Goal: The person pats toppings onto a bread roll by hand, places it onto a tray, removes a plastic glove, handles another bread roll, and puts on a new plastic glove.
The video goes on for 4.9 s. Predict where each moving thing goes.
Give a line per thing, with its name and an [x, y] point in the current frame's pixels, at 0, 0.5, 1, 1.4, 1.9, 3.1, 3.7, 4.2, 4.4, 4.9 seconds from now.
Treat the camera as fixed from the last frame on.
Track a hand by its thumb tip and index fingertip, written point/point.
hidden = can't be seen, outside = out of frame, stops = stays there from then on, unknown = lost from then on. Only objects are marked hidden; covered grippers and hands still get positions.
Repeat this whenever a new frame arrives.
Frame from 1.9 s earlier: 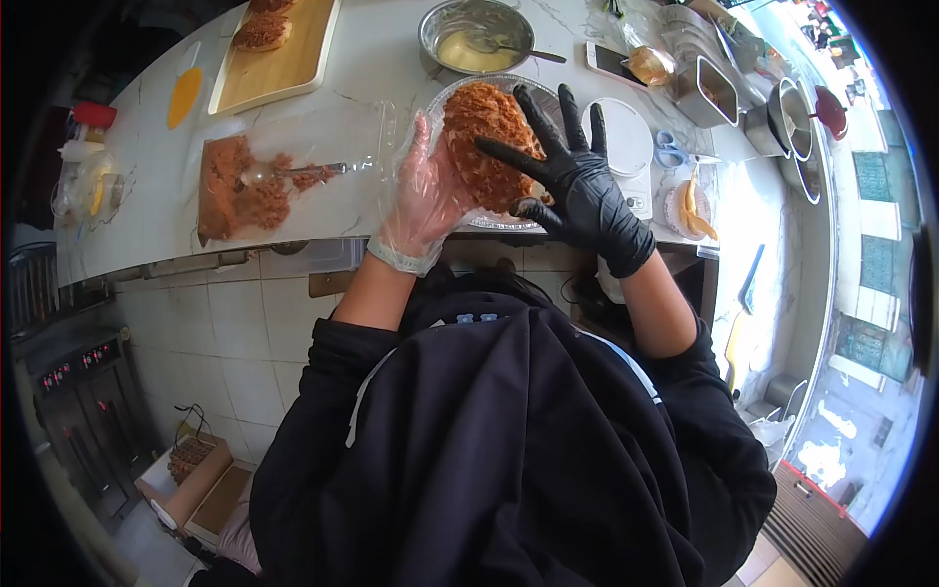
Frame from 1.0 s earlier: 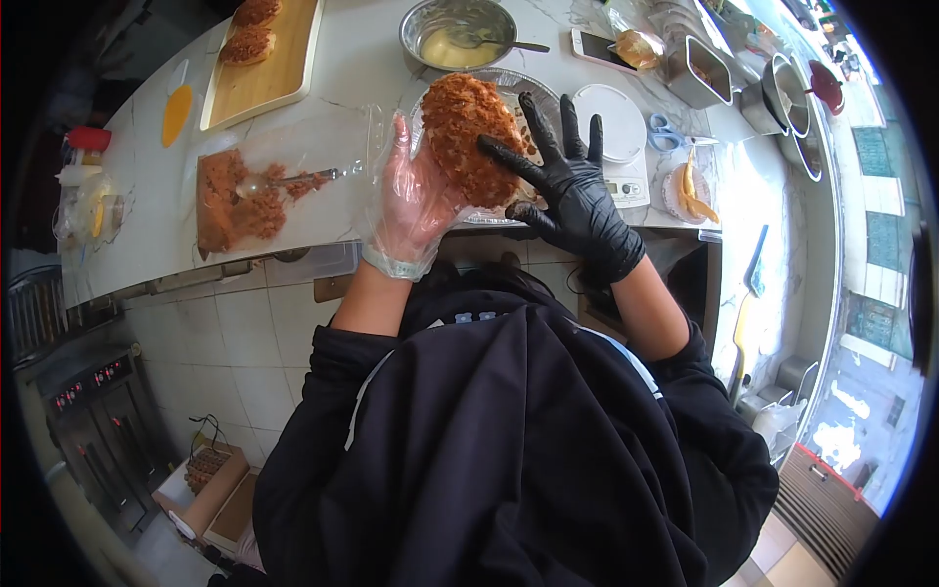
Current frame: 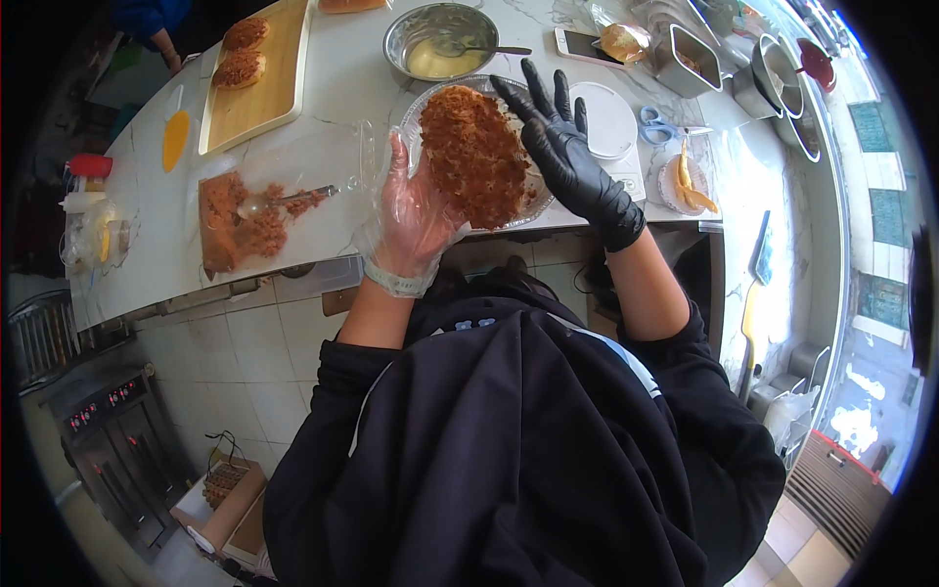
bread roll coated in meat floss: [474, 154] [463, 146] [462, 141] [450, 139] [455, 149] [425, 129] stops
left hand: [393, 137]/[466, 117] [385, 134]/[454, 112] [383, 134]/[454, 109] [371, 137]/[440, 108] [379, 147]/[445, 121] [349, 143]/[414, 102] stops
right hand: [512, 136]/[499, 82] [490, 186]/[495, 93] [498, 200]/[501, 108] [553, 141]/[529, 98] [508, 128]/[484, 118] [465, 230]/[447, 166] [476, 207]/[469, 134] [479, 201]/[471, 127] [477, 208]/[470, 129] [477, 217]/[460, 152]

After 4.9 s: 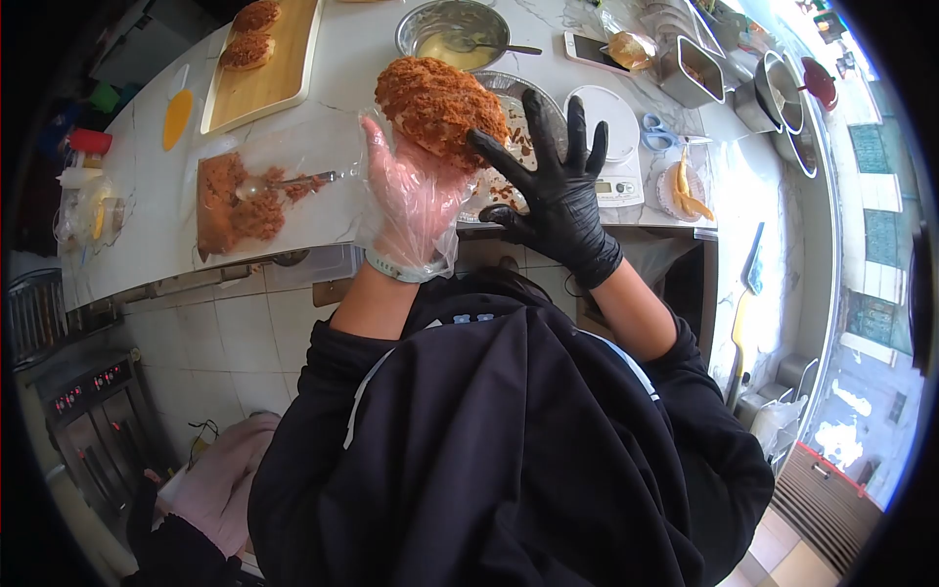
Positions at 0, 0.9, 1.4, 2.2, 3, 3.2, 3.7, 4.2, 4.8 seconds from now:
bread roll coated in meat floss: [440, 112] [441, 112] [447, 122] [392, 136] [456, 136] [452, 136] [446, 134] [447, 128] [447, 121]
left hand: [361, 120]/[432, 87] [368, 123]/[441, 93] [378, 132]/[440, 98] [343, 152]/[373, 117] [406, 133]/[459, 106] [402, 129]/[457, 104] [399, 125]/[453, 99] [390, 123]/[448, 95] [379, 121]/[441, 93]
right hand: [481, 206]/[471, 140] [449, 211]/[421, 144] [439, 177]/[428, 104] [475, 193]/[461, 162] [456, 144]/[441, 135] [449, 143]/[442, 136] [443, 129]/[442, 116] [462, 130]/[436, 114] [493, 144]/[437, 113]

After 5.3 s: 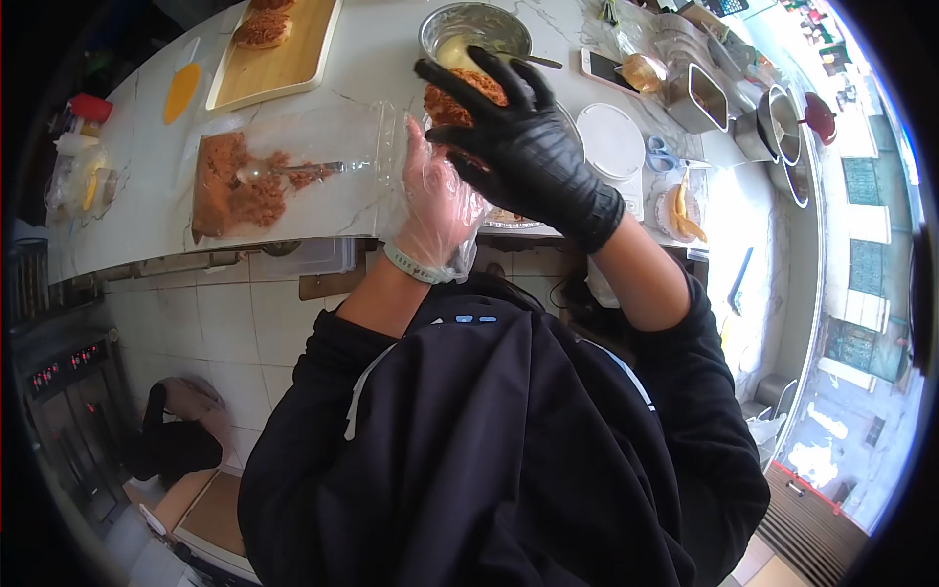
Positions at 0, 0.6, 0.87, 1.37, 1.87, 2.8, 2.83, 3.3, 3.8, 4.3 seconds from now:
bread roll coated in meat floss: [475, 123] [480, 130] [483, 132] [480, 135] [416, 124] [431, 134] [432, 134] [445, 135] [444, 134] [476, 125]
round aluminum foil pan: [505, 154] [505, 154] [505, 154] [505, 154] [505, 154] [508, 198] [507, 201] [510, 205] [506, 207] [519, 191]
left hand: [406, 120]/[478, 99] [418, 123]/[466, 101] [429, 124]/[475, 101] [429, 126]/[473, 105] [370, 128]/[404, 104] [387, 134]/[422, 114] [388, 134]/[423, 114] [401, 130]/[438, 114] [401, 126]/[438, 110] [434, 107]/[480, 98]
right hand: [463, 153]/[456, 142] [503, 105]/[501, 95] [519, 132]/[498, 106] [519, 177]/[489, 127] [510, 169]/[496, 154] [519, 250]/[508, 221] [510, 256]/[499, 227] [476, 258]/[458, 229] [462, 261]/[449, 250] [576, 146]/[552, 129]

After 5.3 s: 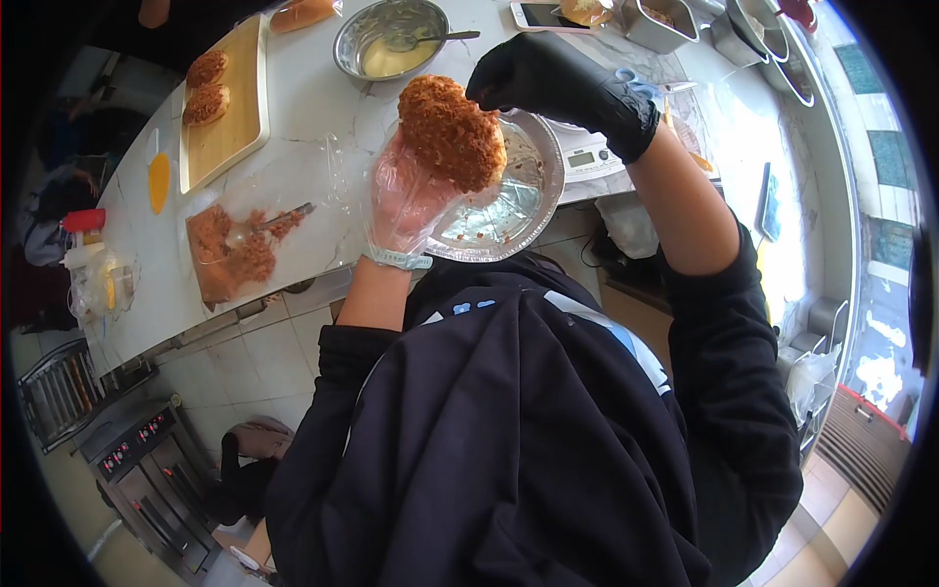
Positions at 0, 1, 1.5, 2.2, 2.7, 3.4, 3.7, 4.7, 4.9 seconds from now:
bread roll coated in meat floss: [452, 134] [451, 142] [454, 143] [435, 134] [434, 134] [377, 141] [382, 148] [399, 144] [405, 144]
round aluminum foil pan: [478, 181] [478, 181] [478, 181] [478, 181] [478, 181] [471, 176] [469, 192] [475, 197] [478, 200]
left hand: [411, 122]/[453, 97] [403, 130]/[446, 103] [402, 130]/[447, 104] [386, 129]/[427, 101] [386, 128]/[427, 101] [332, 147]/[364, 116] [339, 150]/[369, 124] [354, 143]/[386, 123] [359, 143]/[393, 125]
right hand: [486, 94]/[470, 93] [457, 131]/[427, 88] [471, 150]/[441, 105] [481, 185]/[459, 121] [469, 189]/[453, 117] [502, 147]/[487, 124] [478, 159]/[454, 147] [477, 264]/[448, 247] [468, 274]/[447, 271]

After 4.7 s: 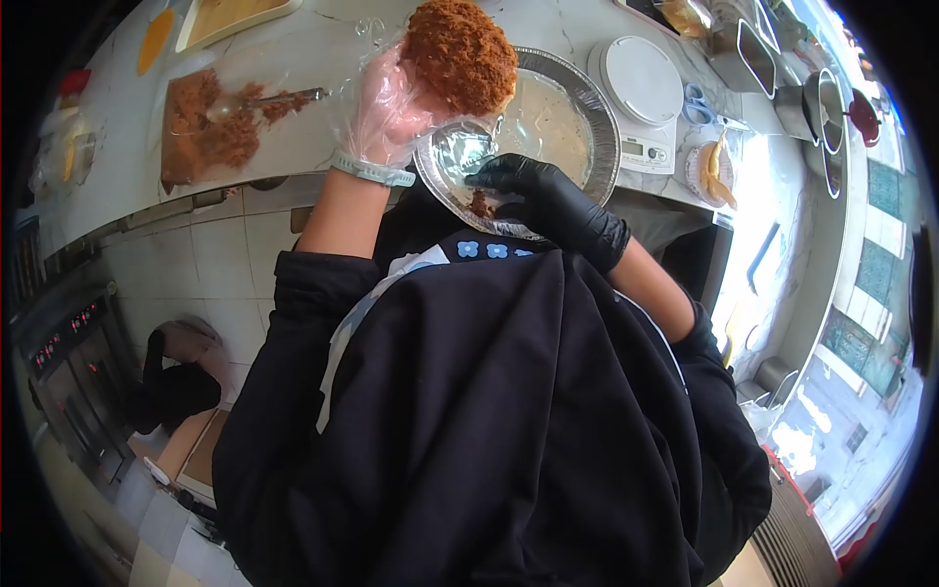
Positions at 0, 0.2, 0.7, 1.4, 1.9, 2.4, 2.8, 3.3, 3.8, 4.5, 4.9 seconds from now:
bread roll coated in meat floss: [461, 56] [467, 58] [462, 52] [504, 28] [504, 28] [509, 32] [515, 37] [514, 43] [512, 48] [526, 67] [532, 75]
round aluminum foil pan: [518, 142] [518, 146] [520, 135] [550, 142] stops
left hand: [411, 35]/[454, 29] [415, 38]/[461, 34] [414, 31]/[462, 24] [448, 9]/outside [448, 8]/outside [449, 13]/outside [456, 16]/outside [455, 19]/outside [449, 24]/[512, 1] [468, 34]/[530, 18] [473, 34]/[536, 23]
right hand: [497, 213]/[473, 185] [484, 221]/[461, 210] [539, 127]/[537, 125] [590, 44]/[581, 29] [605, 29]/[593, 17] [600, 13]/outside [586, 11]/outside [603, 5]/outside [612, 72]/outside [600, 91]/[565, 14] [595, 85]/[561, 3]

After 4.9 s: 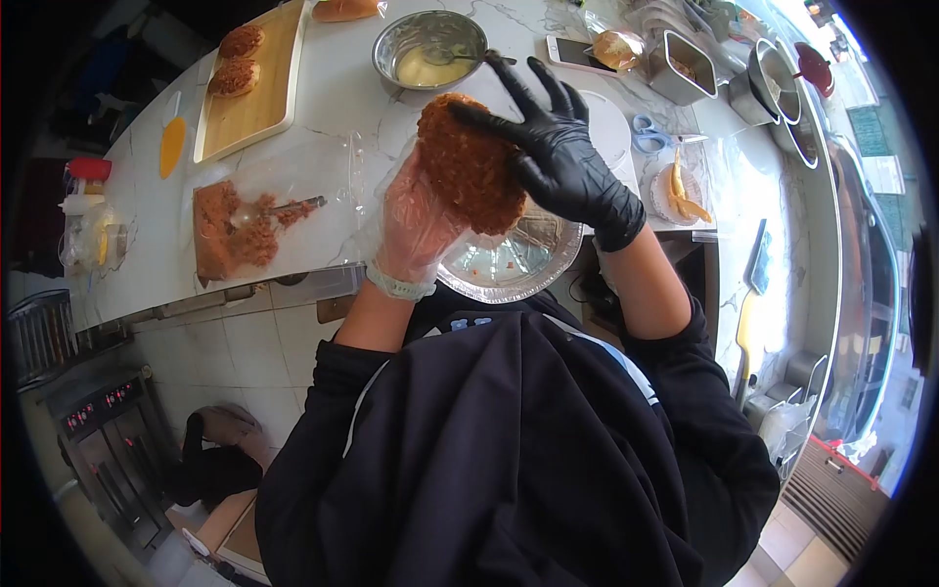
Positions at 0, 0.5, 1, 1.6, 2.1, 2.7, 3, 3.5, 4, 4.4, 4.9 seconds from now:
bread roll coated in meat floss: [471, 163] [469, 165] [458, 159] [411, 153] [409, 148] [442, 166] [441, 166] [400, 150] [416, 153] [422, 159] [424, 163]
round aluminum foil pan: [497, 216] [497, 216] [497, 216] [481, 218] [472, 219] [472, 219] [472, 219] [472, 223] [476, 231] [486, 232] [488, 231]
left hand: [418, 142]/[464, 118] [419, 145]/[464, 123] [410, 146]/[452, 120] [370, 147]/[402, 123] [368, 141]/[403, 117] [398, 155]/[434, 132] [396, 153]/[433, 129] [356, 146]/[390, 123] [373, 144]/[407, 126] [380, 151]/[414, 134] [380, 153]/[412, 135]
right hand: [508, 161]/[467, 102] [510, 170]/[462, 113] [523, 166]/[490, 109] [485, 239]/[459, 228] [501, 175]/[469, 167] [468, 141]/[448, 139] [454, 147]/[441, 145] [464, 268]/[436, 272] [486, 297]/[455, 304] [504, 291]/[481, 281] [486, 292]/[470, 277]

